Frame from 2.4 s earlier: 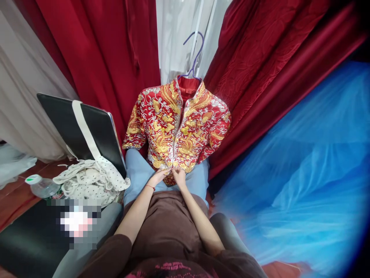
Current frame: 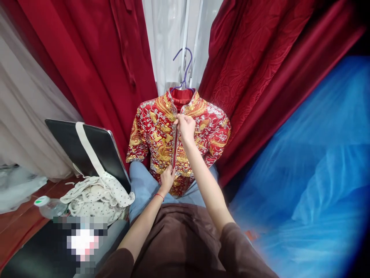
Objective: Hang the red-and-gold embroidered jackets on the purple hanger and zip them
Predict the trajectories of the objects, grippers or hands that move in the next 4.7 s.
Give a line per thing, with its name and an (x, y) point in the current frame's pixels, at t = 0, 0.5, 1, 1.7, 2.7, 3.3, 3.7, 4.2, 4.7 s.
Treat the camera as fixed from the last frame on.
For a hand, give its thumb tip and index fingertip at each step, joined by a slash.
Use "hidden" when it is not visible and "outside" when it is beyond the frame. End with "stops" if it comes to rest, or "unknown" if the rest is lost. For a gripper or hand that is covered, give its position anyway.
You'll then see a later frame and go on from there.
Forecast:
left hand: (174, 170)/(174, 170) (172, 171)/(172, 174) (153, 114)/(151, 112) (153, 94)/(149, 98) (165, 111)/(157, 99) (170, 99)/(165, 103) stops
right hand: (178, 113)/(174, 118) (175, 119)/(174, 129) (208, 105)/(210, 107) (211, 97)/(210, 104) (199, 109)/(205, 102) (193, 104)/(199, 101) (182, 114)/(181, 121) (181, 113)/(179, 121) (180, 125)/(179, 131)

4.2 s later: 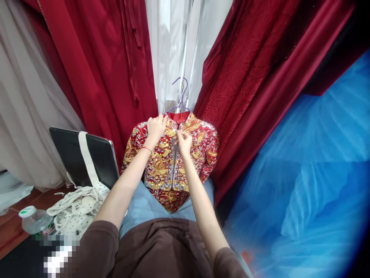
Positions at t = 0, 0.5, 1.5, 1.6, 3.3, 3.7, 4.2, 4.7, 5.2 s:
red-and-gold embroidered jacket: (173, 154) (173, 154) (174, 151) (174, 151) (187, 156) (195, 157) (210, 168) (199, 188) (210, 180)
red embroidered skirt: (172, 201) (172, 201) (172, 201) (172, 201) (172, 201) (172, 201) (172, 201) (172, 201) (170, 157)
left hand: (168, 115)/(164, 120) (167, 116)/(165, 120) (174, 137)/(162, 115) (174, 137)/(162, 115) (166, 114)/(164, 115) (162, 113)/(160, 116) (159, 111)/(158, 114) (160, 112)/(160, 115) (166, 107)/(162, 106)
right hand: (178, 128)/(176, 135) (177, 138)/(176, 144) (170, 178)/(174, 184) (171, 176)/(174, 182) (185, 126)/(190, 125) (201, 129)/(203, 131) (228, 141)/(234, 150) (208, 171)/(213, 176) (240, 160)/(234, 157)

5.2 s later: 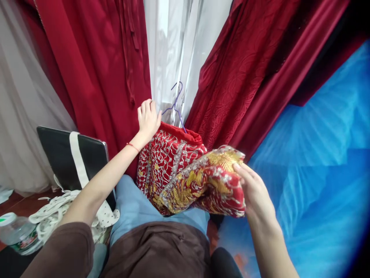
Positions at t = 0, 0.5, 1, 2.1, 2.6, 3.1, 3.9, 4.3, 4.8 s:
red-and-gold embroidered jacket: (205, 183) (170, 195) (149, 193) (154, 165) (167, 146) (143, 175) (130, 147) (16, 94) (74, 159)
red embroidered skirt: (166, 160) (158, 122) (168, 143) (164, 163) stops
left hand: (163, 110)/(158, 108) (169, 148)/(166, 148) (128, 178)/(134, 173) (155, 124)/(158, 122) unknown
right hand: (233, 163)/(228, 160) (175, 133)/(168, 135) (177, 141)/(183, 133) (182, 159)/(181, 160) (188, 126)/(191, 119) (157, 126)/(161, 118) (146, 142)/(145, 139) (101, 116)/(90, 108) (91, 149)/(85, 149)

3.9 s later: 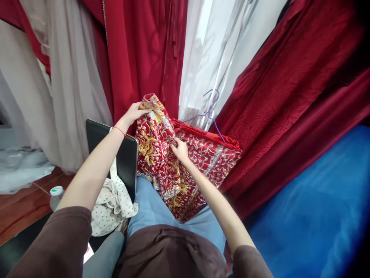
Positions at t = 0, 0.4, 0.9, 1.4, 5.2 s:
red-and-gold embroidered jacket: (156, 147) (84, 93) (110, 151) (114, 151) (114, 151)
left hand: (156, 109)/(152, 104) (47, 85)/(52, 67) (75, 170)/(85, 171) unknown
right hand: (171, 144)/(170, 141) (140, 116)/(133, 108) (127, 144)/(121, 143) (146, 149)/(140, 137) (145, 149)/(143, 139)

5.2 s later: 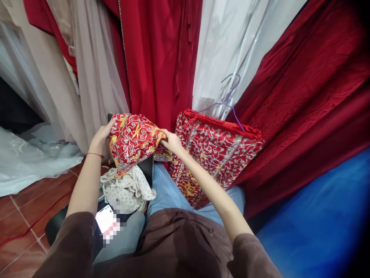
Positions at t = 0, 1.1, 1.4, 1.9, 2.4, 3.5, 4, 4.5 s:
left hand: (117, 120)/(115, 126) (180, 118)/(179, 116) (194, 119)/(193, 120) (181, 133)/(183, 133) (198, 114)/(197, 120) (184, 143)/(187, 143) (199, 130)/(194, 119) (204, 124)/(199, 129)
right hand: (162, 140)/(160, 130) (189, 133)/(188, 133) (193, 131)/(193, 129) (237, 120)/(228, 128) (204, 143)/(205, 147) (218, 150)/(216, 153) (209, 152)/(209, 154) (201, 131)/(200, 136)

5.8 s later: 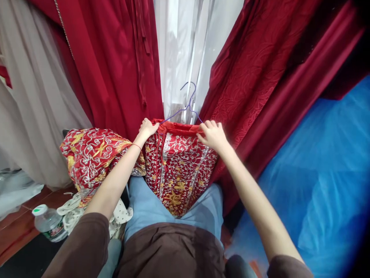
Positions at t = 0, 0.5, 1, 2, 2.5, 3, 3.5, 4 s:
red embroidered skirt: (179, 166) (180, 167) (179, 168) (179, 196) (185, 182) (184, 185) (184, 177) (184, 152)
left hand: (158, 124)/(149, 121) (146, 127)/(145, 126) unknown
right hand: (198, 135)/(200, 131) (220, 138)/(219, 136) (223, 140)/(220, 139) (205, 193)/(216, 192) (204, 157)/(211, 166) (191, 158)/(202, 168) (202, 157)/(207, 157) (195, 149)/(196, 137)

